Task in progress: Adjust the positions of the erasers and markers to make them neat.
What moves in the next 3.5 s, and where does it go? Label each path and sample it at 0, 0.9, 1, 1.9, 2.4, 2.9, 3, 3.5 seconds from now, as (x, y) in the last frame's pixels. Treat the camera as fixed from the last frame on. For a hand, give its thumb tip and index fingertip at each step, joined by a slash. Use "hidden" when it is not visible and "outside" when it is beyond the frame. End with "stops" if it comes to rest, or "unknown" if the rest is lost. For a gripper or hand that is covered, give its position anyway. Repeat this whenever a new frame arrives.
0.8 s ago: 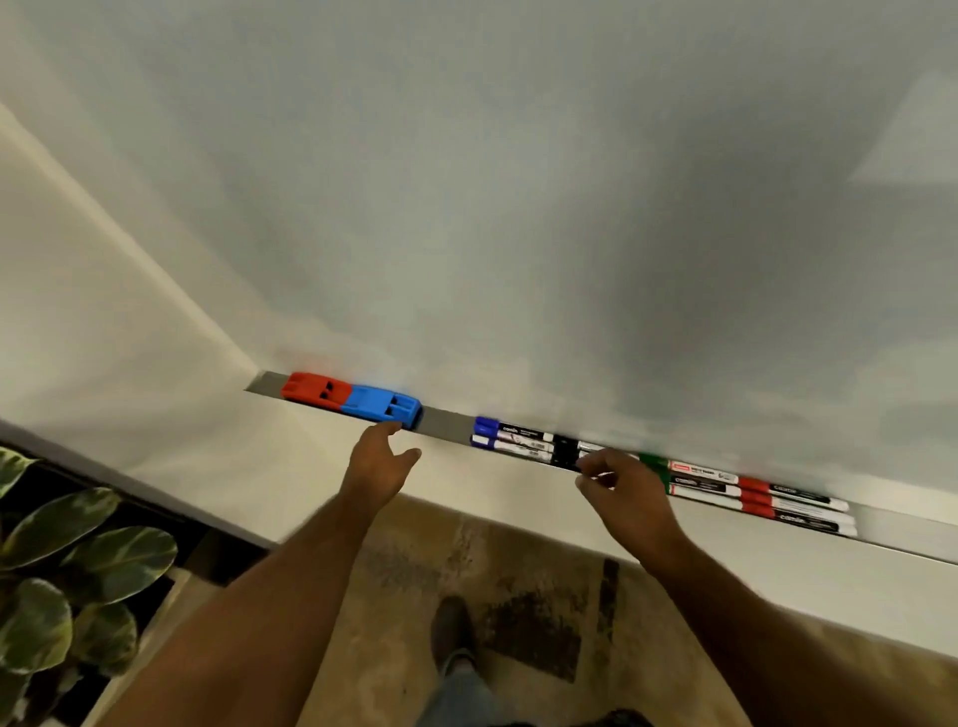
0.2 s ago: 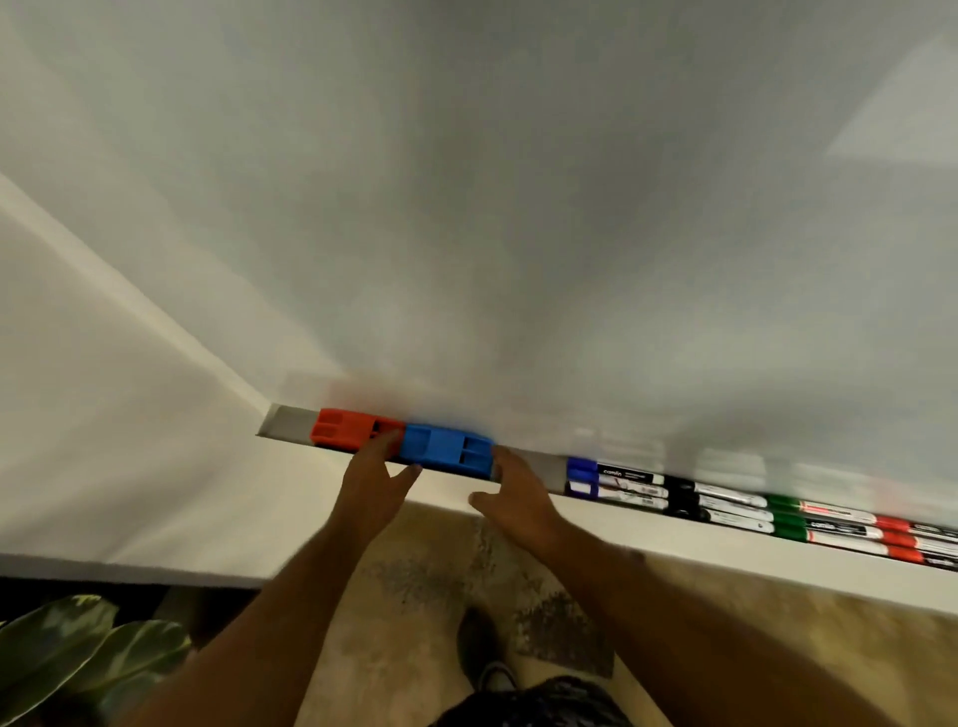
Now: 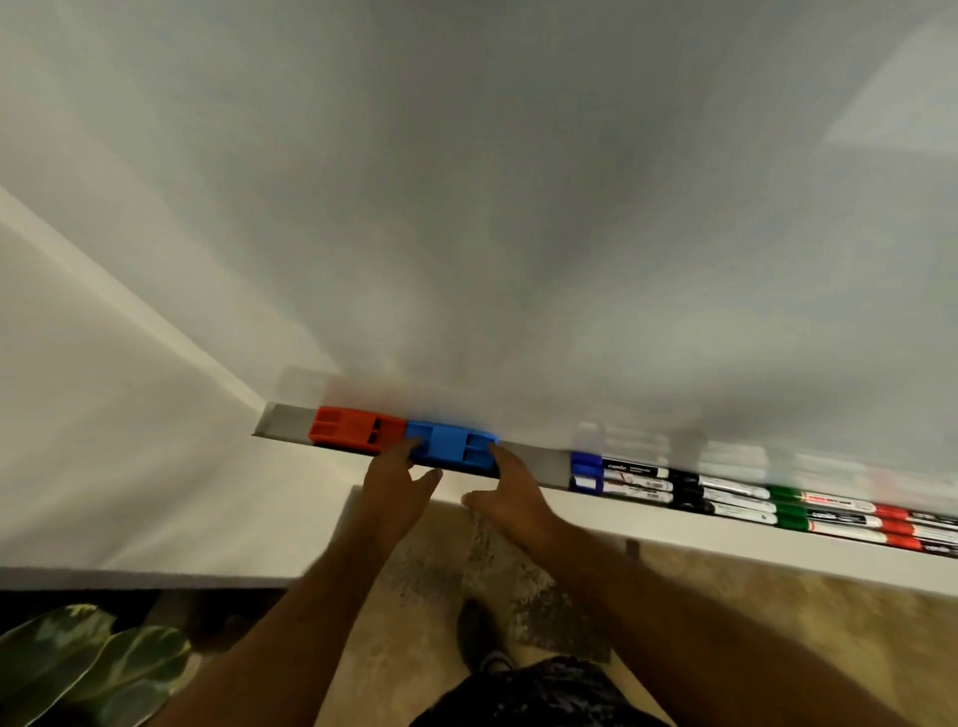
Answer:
blue whiteboard eraser: (451, 445) (525, 457) stops
red whiteboard eraser: (356, 429) (356, 429) (356, 429) (397, 435) (430, 442) stops
left hand: (439, 474)/(423, 441) (509, 491)/(500, 455) (479, 474)/(473, 447) (371, 440)/(366, 423) (406, 454)/(400, 433) (453, 468)/(440, 432) (483, 477)/(475, 440) (547, 527)/(549, 460)
right hand: (463, 502)/(491, 443) (523, 516)/(547, 461) (514, 506)/(536, 451) (403, 502)/(422, 442) (437, 523)/(446, 454) (508, 537)/(508, 478) (543, 548)/(540, 495) (662, 608)/(654, 553)

